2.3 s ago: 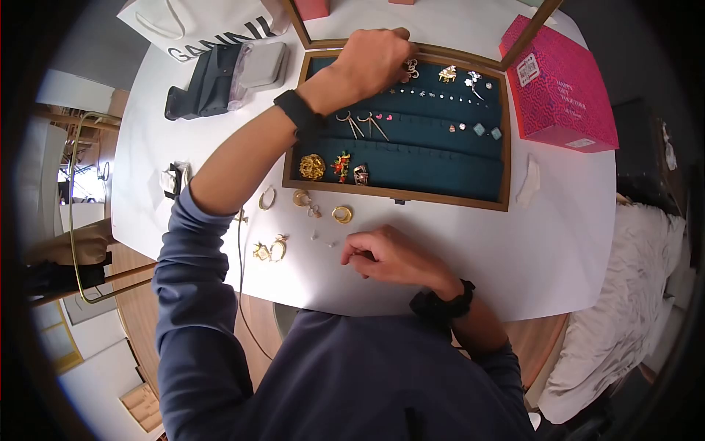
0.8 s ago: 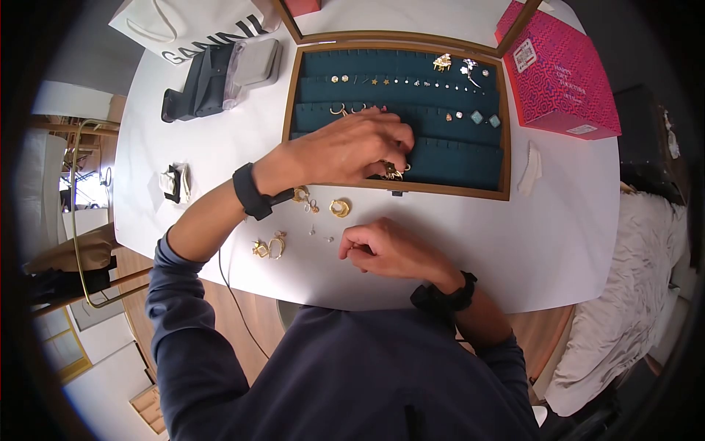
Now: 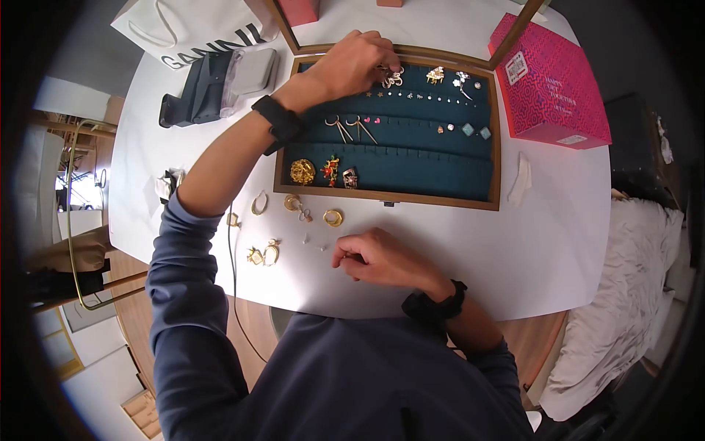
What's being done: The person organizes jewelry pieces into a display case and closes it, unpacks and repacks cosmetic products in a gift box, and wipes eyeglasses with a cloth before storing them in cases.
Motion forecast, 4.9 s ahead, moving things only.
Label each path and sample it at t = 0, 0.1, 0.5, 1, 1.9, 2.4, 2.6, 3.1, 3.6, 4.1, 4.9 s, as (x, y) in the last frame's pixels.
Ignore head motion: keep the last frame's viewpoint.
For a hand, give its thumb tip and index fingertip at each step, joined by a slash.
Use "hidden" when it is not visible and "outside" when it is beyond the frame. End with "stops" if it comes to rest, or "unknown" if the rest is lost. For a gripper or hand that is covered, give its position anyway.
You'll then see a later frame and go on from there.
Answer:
gold leaf-shaped brooch: (435, 75) (435, 75) (435, 75) (426, 81) (421, 160) (411, 181) stops
silver flower-stem brooch: (462, 83) (462, 83) (462, 83) (462, 83) (462, 83) (462, 83) (462, 83) (472, 87) (452, 189) (453, 175) (453, 175)
small round silver pin: (477, 85) (477, 85) (477, 85) (477, 85) (477, 85) (477, 85) (477, 85) (477, 85) (477, 85) (477, 85) (491, 95)
left hand: (374, 75)/(392, 69) (376, 68)/(396, 61) (409, 59)/(428, 51) (417, 65)/(426, 66) (405, 146)/(425, 151) (413, 167)/(428, 169) (440, 68)/(453, 66) (456, 79)/(466, 79) (450, 179)/(446, 171) (464, 71)/(481, 69) (482, 90)/(486, 86)

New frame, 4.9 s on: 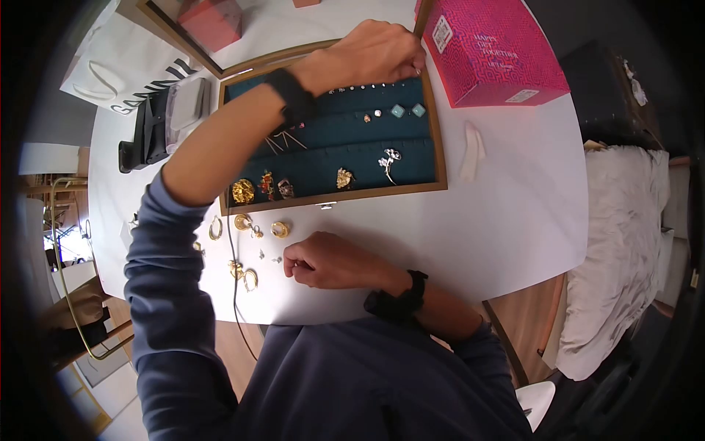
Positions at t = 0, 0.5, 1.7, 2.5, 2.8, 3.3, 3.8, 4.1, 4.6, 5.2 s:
small round silver pin: (416, 69) hidden (420, 170) stops
left hand: (405, 66)/(410, 62) (410, 163)/(414, 162) (332, 173)/(348, 178) (332, 183)/(354, 179) (334, 185)/(356, 180) (276, 201)/(288, 196) (258, 180)/(277, 160) (258, 195)/(266, 175) (221, 163)/(221, 147) (230, 202)/(224, 183)
right hand: (299, 272)/(296, 273) (300, 270)/(296, 272) (298, 272)/(296, 274) (299, 270)/(294, 272) (298, 271)/(293, 271) (299, 270)/(294, 272) (299, 269)/(295, 272) (299, 269)/(295, 274) (299, 274)/(296, 274) (403, 166)/(397, 147)

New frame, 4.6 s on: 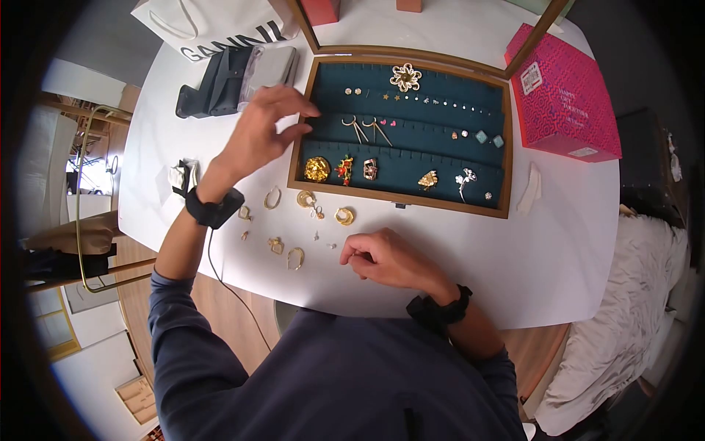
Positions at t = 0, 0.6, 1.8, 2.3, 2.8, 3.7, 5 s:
gold openwork flower brooch: (405, 77) (405, 77) (419, 84) (418, 82) (409, 78) stops
left hand: (307, 134)/(314, 119) (303, 176)/(303, 155) (409, 82)/(416, 74) (409, 84)/(414, 70) (399, 63)/(402, 53) (200, 233)/(194, 219) (261, 217)/(252, 195)
right hand: (354, 264)/(350, 263) (480, 188)/(480, 169) (508, 295)/(507, 289) (508, 295)/(508, 289) (509, 294)/(509, 287) (509, 292)/(508, 286) (504, 293)/(503, 282)

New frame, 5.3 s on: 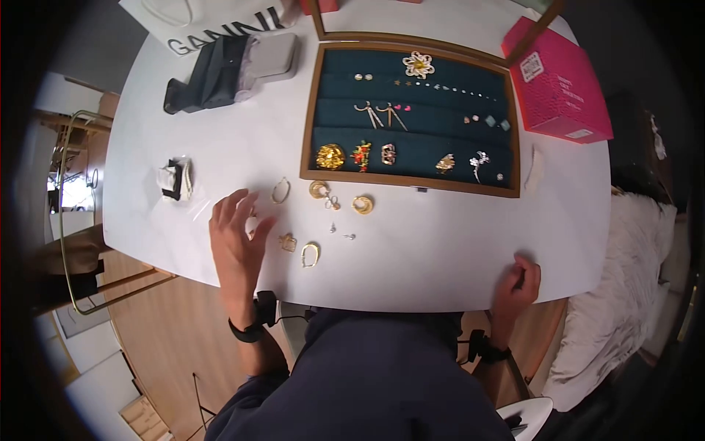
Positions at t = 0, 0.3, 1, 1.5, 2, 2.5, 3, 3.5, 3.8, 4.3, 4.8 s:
left hand: (266, 219)/(254, 194) (282, 221)/(255, 178) (222, 229)/(219, 220) (242, 243)/(235, 232) (243, 248)/(241, 244) (245, 241)/(241, 235) (251, 235)/(248, 222) (234, 224)/(241, 209) (240, 224)/(248, 207) (238, 220)/(239, 206) (233, 218)/(229, 205)

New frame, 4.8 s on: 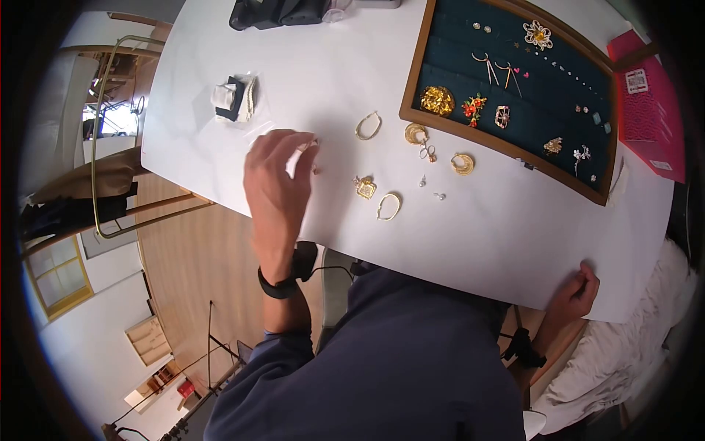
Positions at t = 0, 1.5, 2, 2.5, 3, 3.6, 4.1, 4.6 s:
gold hoop earring with charm: (415, 133) (415, 133) (371, 91) (358, 84) stops
left hand: (304, 147)/(302, 131) (341, 106)/(348, 93) (364, 98)/(364, 84) (452, 168)/(448, 164) (340, 47)/(336, 42) (403, 159)/(422, 151) (400, 141)/(407, 133) (410, 148)/(415, 136)

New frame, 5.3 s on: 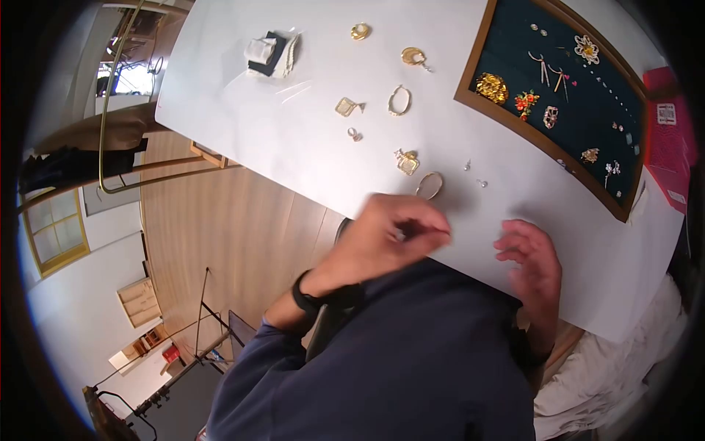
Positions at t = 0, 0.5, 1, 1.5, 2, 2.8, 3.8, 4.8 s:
small gold ring earring: (355, 135) (355, 135) hidden hidden hidden (513, 20) stops
small gold ring earring: hidden (468, 223) (501, 210) hidden hidden hidden hidden hidden
left hand: (440, 240)/(442, 234) (458, 231)/(460, 226) (344, 142)/(350, 132) outside/(476, 0) (516, 16)/(521, 15) (511, 4)/(523, 7) (518, 14)/(522, 14) (503, 6)/(519, 9)
right hand: (520, 259)/(520, 224) (462, 236)/(467, 218) (502, 214)/(500, 198) (568, 268)/(573, 262) (576, 279)/(580, 275) stops

